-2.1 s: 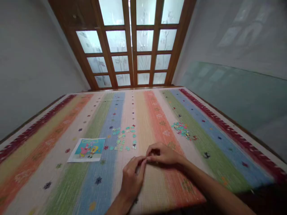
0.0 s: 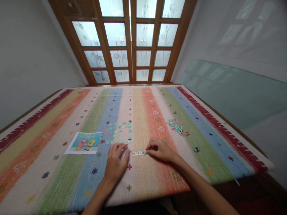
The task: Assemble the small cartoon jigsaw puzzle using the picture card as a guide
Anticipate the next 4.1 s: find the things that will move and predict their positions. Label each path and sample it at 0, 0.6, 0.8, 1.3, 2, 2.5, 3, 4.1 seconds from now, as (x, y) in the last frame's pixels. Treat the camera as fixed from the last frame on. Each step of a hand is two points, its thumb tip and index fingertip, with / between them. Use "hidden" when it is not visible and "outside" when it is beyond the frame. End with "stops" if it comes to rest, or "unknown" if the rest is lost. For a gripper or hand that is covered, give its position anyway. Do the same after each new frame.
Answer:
left hand: (127, 150)/(128, 146) (116, 130)/(114, 132) (116, 130)/(114, 132) (115, 130)/(114, 131) (129, 149)/(130, 152) (130, 151)/(133, 153) (131, 151)/(134, 153) (132, 152)/(134, 154)
right hand: (148, 151)/(148, 152) (149, 144)/(148, 147) (149, 142)/(149, 145) (151, 140)/(151, 143) (151, 140)/(151, 144) (149, 142)/(149, 145) (151, 141)/(150, 144) (146, 150)/(148, 151)

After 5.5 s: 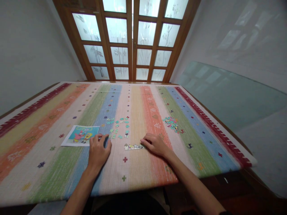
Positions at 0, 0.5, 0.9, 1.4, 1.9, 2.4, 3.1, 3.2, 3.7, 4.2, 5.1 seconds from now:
pale green corner puzzle piece: hidden hidden hidden (123, 122) (122, 138) (122, 146) (124, 147) (124, 147) hidden hidden (120, 148)
left hand: (108, 140)/(109, 137) (113, 135)/(113, 133) (121, 124)/(122, 123) (122, 123)/(122, 123) (121, 139)/(123, 138) (123, 145)/(122, 147) (124, 146)/(125, 149) (124, 146)/(125, 149) (125, 147)/(126, 150) (123, 148)/(126, 151) (109, 126)/(110, 125)
right hand: (142, 141)/(144, 146) (141, 140)/(145, 144) (141, 136)/(145, 140) (142, 138)/(143, 141) (142, 141)/(143, 142) (142, 141)/(143, 143) (142, 142)/(143, 143) (142, 142)/(143, 143) (142, 151)/(140, 147) (139, 150)/(138, 149) (137, 144)/(137, 146)

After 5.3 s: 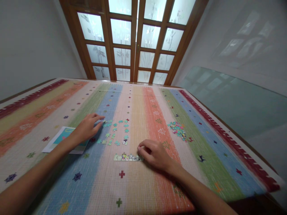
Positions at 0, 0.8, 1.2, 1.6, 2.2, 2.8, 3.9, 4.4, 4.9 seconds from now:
pale green edge puzzle piece: hidden (113, 122) (138, 141) (141, 147) (146, 156) (146, 156) hidden hidden hidden
pale green corner puzzle piece: hidden hidden hidden hidden hidden (107, 141) (141, 157) (145, 155) (148, 157)
left hand: (103, 123)/(106, 120) (111, 123)/(110, 124) (136, 143)/(135, 139) (140, 150)/(140, 145) (106, 142)/(108, 138) (107, 142)/(105, 142) (140, 157)/(138, 157) (141, 155)/(140, 157) (141, 166)/(147, 165)
right hand: (141, 149)/(140, 153) (143, 144)/(143, 147) (141, 147)/(141, 144) (141, 147)/(141, 144) (149, 158)/(144, 160) (150, 156)/(145, 159) (148, 156)/(146, 157) (146, 158)/(145, 154) (153, 159)/(151, 159)

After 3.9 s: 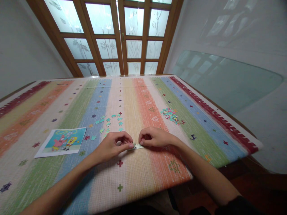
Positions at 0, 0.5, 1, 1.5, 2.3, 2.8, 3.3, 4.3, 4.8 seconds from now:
pale green corner puzzle piece: (135, 145) (139, 143) (143, 145) stops
left hand: (134, 145)/(133, 146) (135, 144)/(134, 146) (137, 154)/(142, 152) (137, 154)/(142, 152) (137, 154)/(142, 152) (135, 152)/(142, 149) (111, 153)/(115, 147) (110, 153)/(113, 151) (111, 152)/(112, 150)
right hand: (143, 143)/(141, 145) (140, 145)/(139, 142) (147, 146)/(146, 146) (147, 146)/(146, 146) (146, 145)/(146, 146) (145, 142)/(146, 143) (149, 151)/(147, 146) (150, 147)/(149, 147) (148, 148)/(148, 146)

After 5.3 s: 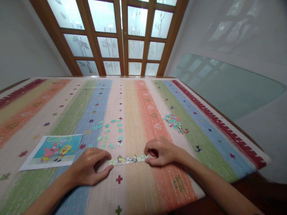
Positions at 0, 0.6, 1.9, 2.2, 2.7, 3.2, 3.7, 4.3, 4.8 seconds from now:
left hand: (111, 164)/(111, 161) (112, 164)/(110, 163) (113, 163)/(109, 163) (112, 160)/(110, 162) (103, 142)/(103, 139) (105, 143)/(105, 141) (105, 144)/(105, 140) (108, 148)/(111, 143) (107, 149)/(111, 144)
right hand: (148, 161)/(149, 158) (147, 161)/(150, 159) (147, 161)/(150, 159) (147, 161)/(150, 160) (147, 152)/(152, 156) (148, 144)/(155, 149) stops

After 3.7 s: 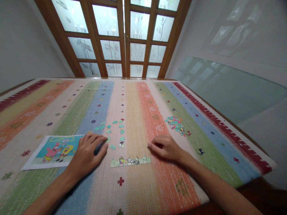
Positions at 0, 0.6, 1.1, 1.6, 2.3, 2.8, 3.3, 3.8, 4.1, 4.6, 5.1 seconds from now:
left hand: (107, 145)/(107, 142) (110, 150)/(112, 145) (109, 150)/(113, 145) (101, 148)/(104, 139) (90, 139)/(91, 134) (100, 143)/(101, 138) (102, 144)/(103, 139) (102, 144)/(104, 140) (101, 137)/(103, 134) (107, 127)/(111, 126) (108, 130)/(107, 131)

